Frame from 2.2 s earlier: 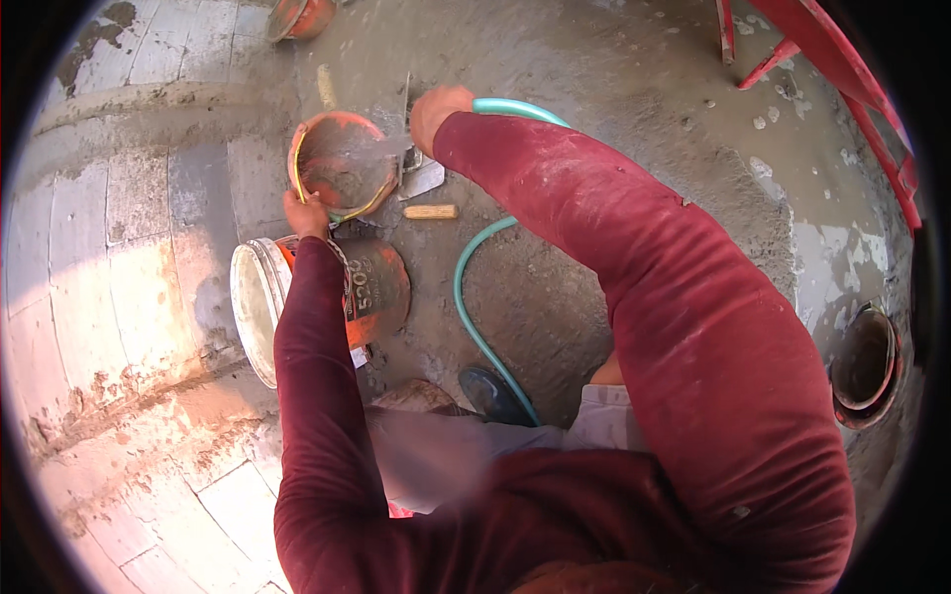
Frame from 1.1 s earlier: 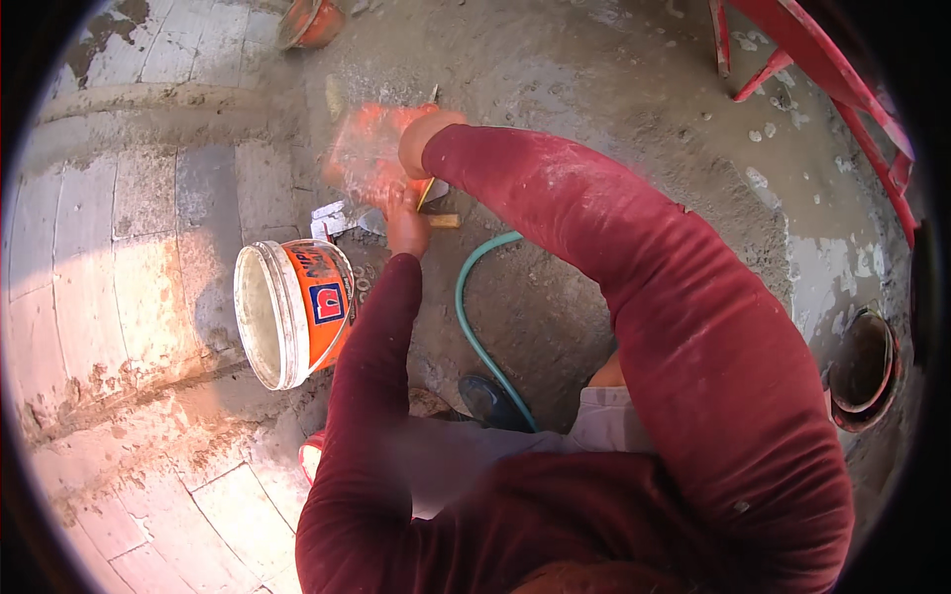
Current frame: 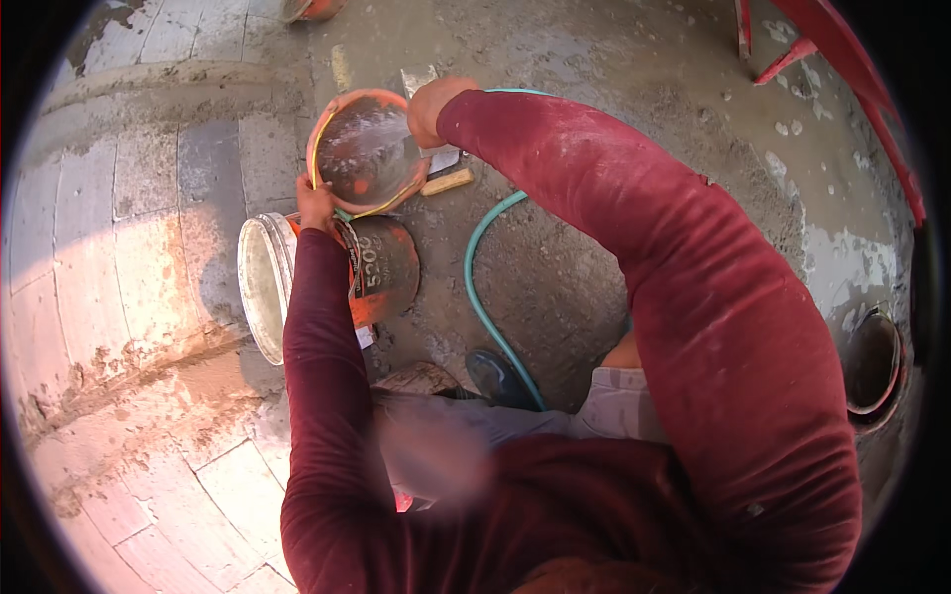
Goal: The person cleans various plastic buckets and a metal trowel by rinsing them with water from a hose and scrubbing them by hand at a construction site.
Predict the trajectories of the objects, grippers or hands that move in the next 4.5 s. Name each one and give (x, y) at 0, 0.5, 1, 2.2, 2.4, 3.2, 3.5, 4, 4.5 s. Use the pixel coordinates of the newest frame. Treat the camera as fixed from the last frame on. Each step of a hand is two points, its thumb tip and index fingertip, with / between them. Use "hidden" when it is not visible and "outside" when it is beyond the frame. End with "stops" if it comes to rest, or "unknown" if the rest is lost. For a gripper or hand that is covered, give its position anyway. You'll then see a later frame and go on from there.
orange bucket with yellow-green handle: (367, 151) (366, 157) (365, 155) (376, 146) (365, 158) (361, 158) (368, 143) (368, 116) (335, 139)
left hand: (327, 183)/(318, 174) (320, 190)/(313, 180) (321, 180)/(316, 175) (334, 174)/(328, 167) (327, 188)/(320, 183) (324, 188)/(312, 183) (343, 180)/(328, 180) (399, 179)/(408, 166) (338, 155)/(332, 145)
right hand: (436, 136)/(437, 129) (439, 142)/(443, 134) (425, 150)/(431, 150) (432, 115)/(443, 115) (413, 147)/(426, 147) (429, 150)/(430, 147) (453, 139)/(454, 134) (432, 111)/(441, 106) (426, 139)/(430, 135)

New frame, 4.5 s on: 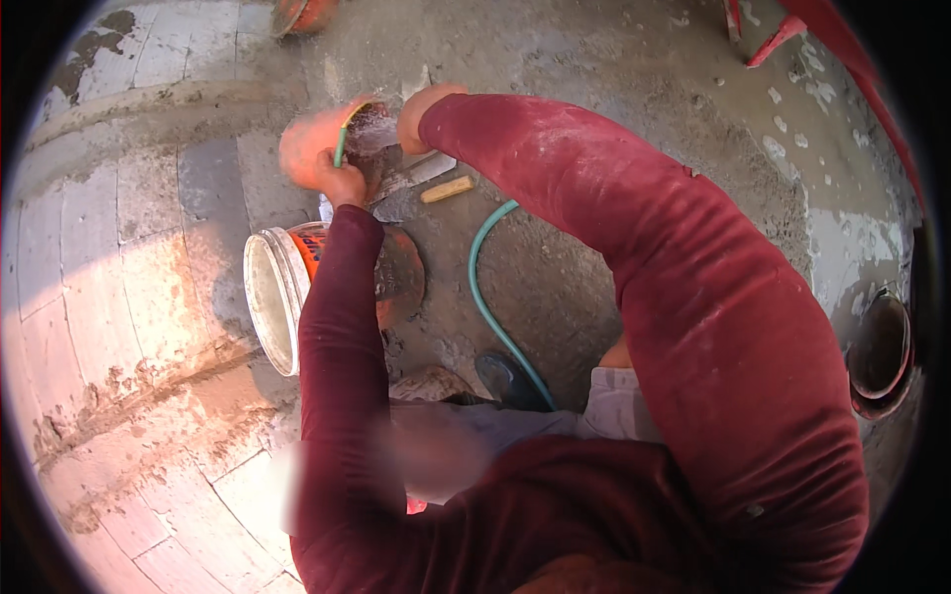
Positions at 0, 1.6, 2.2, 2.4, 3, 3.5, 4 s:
orange bucket with yellow-green handle: (339, 146) (351, 153) (370, 142) (352, 153) (363, 146) (372, 150) (335, 131)
left hand: (342, 161)/(336, 151) (336, 175)/(331, 173) (397, 140)/(382, 108) (404, 138)/(382, 116) (376, 144)/(357, 139) (332, 156)/(324, 166) (345, 176)/(340, 168)
right hand: (427, 142)/(431, 137) (439, 139)/(439, 135) (451, 140)/(455, 135) (437, 128)/(441, 122) (415, 144)/(422, 139) (430, 141)/(434, 135) (392, 161)/(397, 153)

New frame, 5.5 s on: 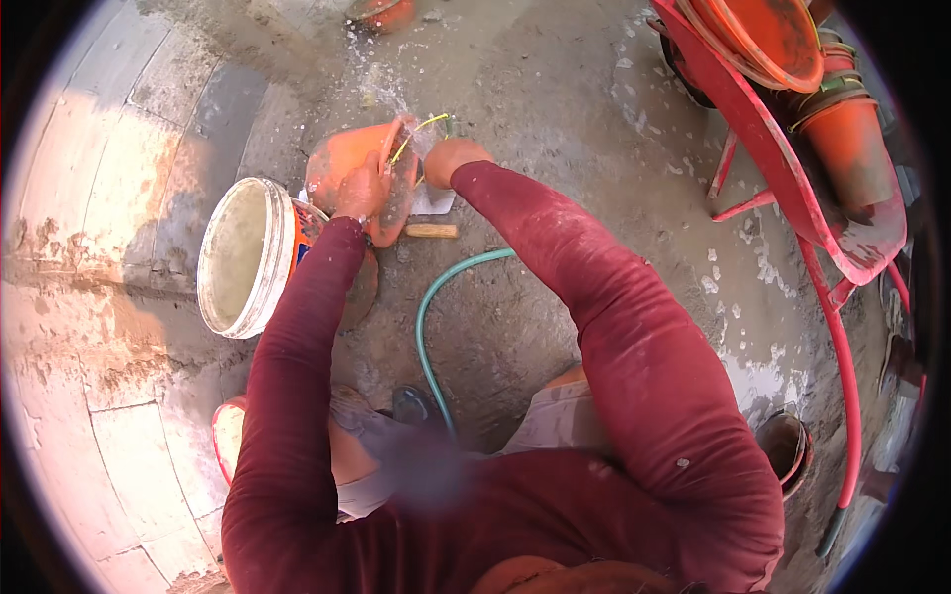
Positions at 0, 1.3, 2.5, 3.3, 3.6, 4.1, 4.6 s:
orange bucket with yellow-green handle: (364, 178) (481, 81) (850, 159) stops
green water hose: (426, 300) (509, 292) (535, 316) (520, 285) (520, 282) (532, 336) (533, 300)
pointed trowel with wooden handle: (415, 230) (415, 230) (415, 230) (415, 230) (415, 230) (410, 231) (438, 193)
rectangular metal finishing trowel: (434, 190) (434, 190) (434, 190) (413, 182) (426, 185) stops
left hand: (384, 168)/(372, 160) (392, 50)/(383, 44) (440, 187)/(440, 195) (440, 206)/(445, 212) (466, 221)/(497, 219) (416, 286)/(430, 283) (432, 263)/(441, 263)
right hand: (439, 169)/(444, 168) (515, 222)/(512, 218) (557, 239)/(572, 244) (499, 218)/(518, 225) (458, 198)/(470, 215) (435, 238)/(441, 232) (471, 208)/(477, 190)

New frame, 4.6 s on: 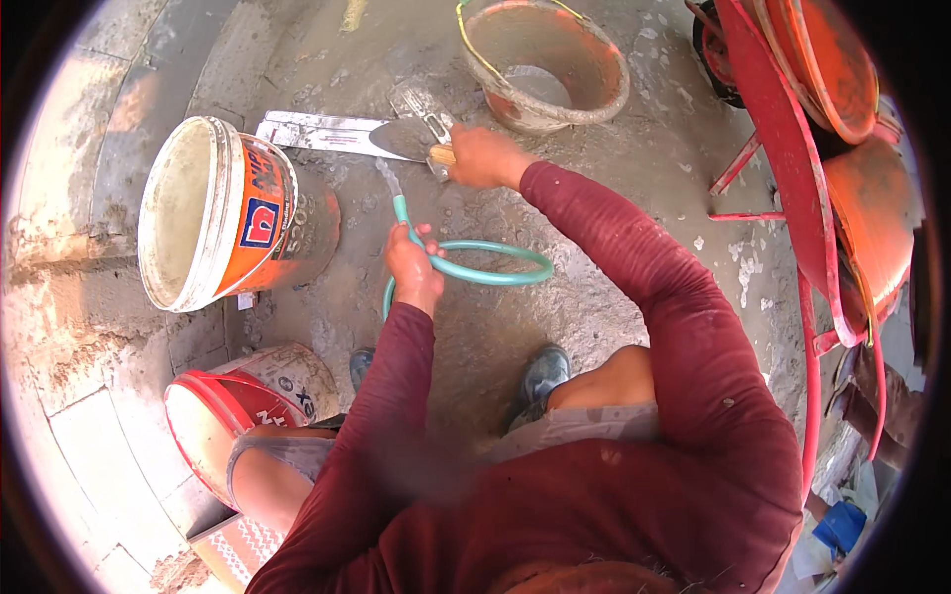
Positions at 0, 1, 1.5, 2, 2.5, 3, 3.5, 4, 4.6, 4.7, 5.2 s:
green water hose: (513, 278) (502, 206) (449, 190) (432, 217) (405, 234) (408, 238) (441, 245) (440, 238) (375, 245) (432, 243) (417, 240)
pointed trowel with wooden handle: (419, 146) (563, 108) (433, 91) (392, 112) (400, 117) (409, 123) (409, 123) (409, 123) (409, 123) (409, 123) hidden
cement-crusted orange bucket with yellow handle: (544, 71) (510, 88) (344, 91) (336, 86) (332, 91) (333, 93) (387, 104) (395, 53) (334, 87) (388, 85) (367, 99)
left hand: (402, 225)/(413, 225) (467, 41)/(450, 43) (354, 97)/(344, 90) (389, 139)/(346, 125) (382, 127)/(382, 121) (358, 93)/(368, 97) (321, 84)/(319, 64) (367, 94)/(375, 52) (330, 133)/(329, 141) (378, 109)/(370, 113) (333, 66)/(332, 71)
right hand: (456, 167)/(464, 146) (604, 140)/(615, 138) (435, 91)/(439, 107) (370, 105)/(376, 110) (349, 115)/(359, 135) (407, 89)/(413, 90) (400, 133)/(413, 124) (468, 104)/(473, 107) (384, 136)/(401, 135) (436, 155)/(447, 154) (411, 124)/(429, 117)

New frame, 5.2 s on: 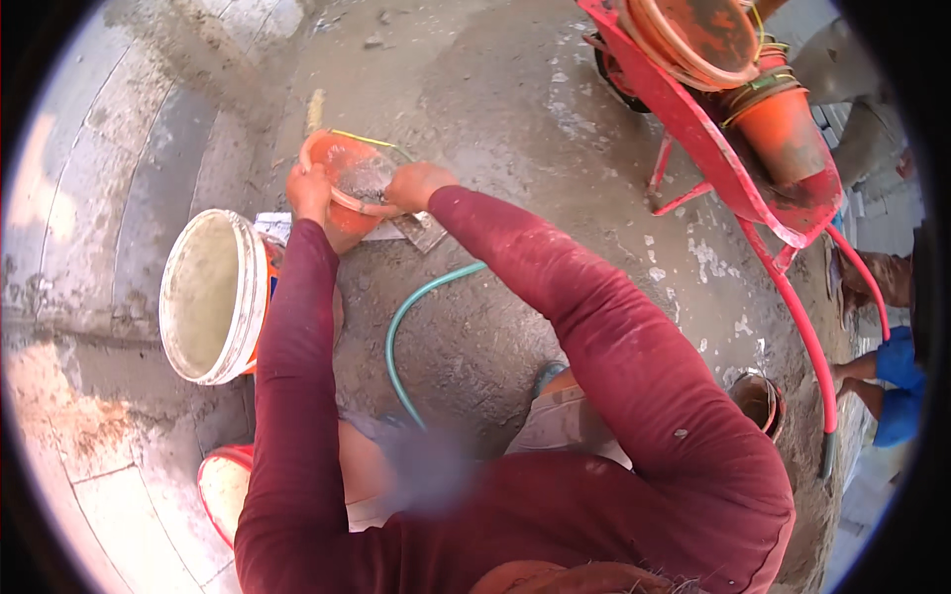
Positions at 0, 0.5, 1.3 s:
cement-crusted orange bucket with yellow handle: (345, 186) (344, 155) (330, 195)
left hand: (311, 160)/(310, 165) (383, 223)/(389, 214) (296, 194)/(283, 179)
right hand: (388, 199)/(400, 191) (399, 176)/(407, 177) (403, 209)/(407, 203)

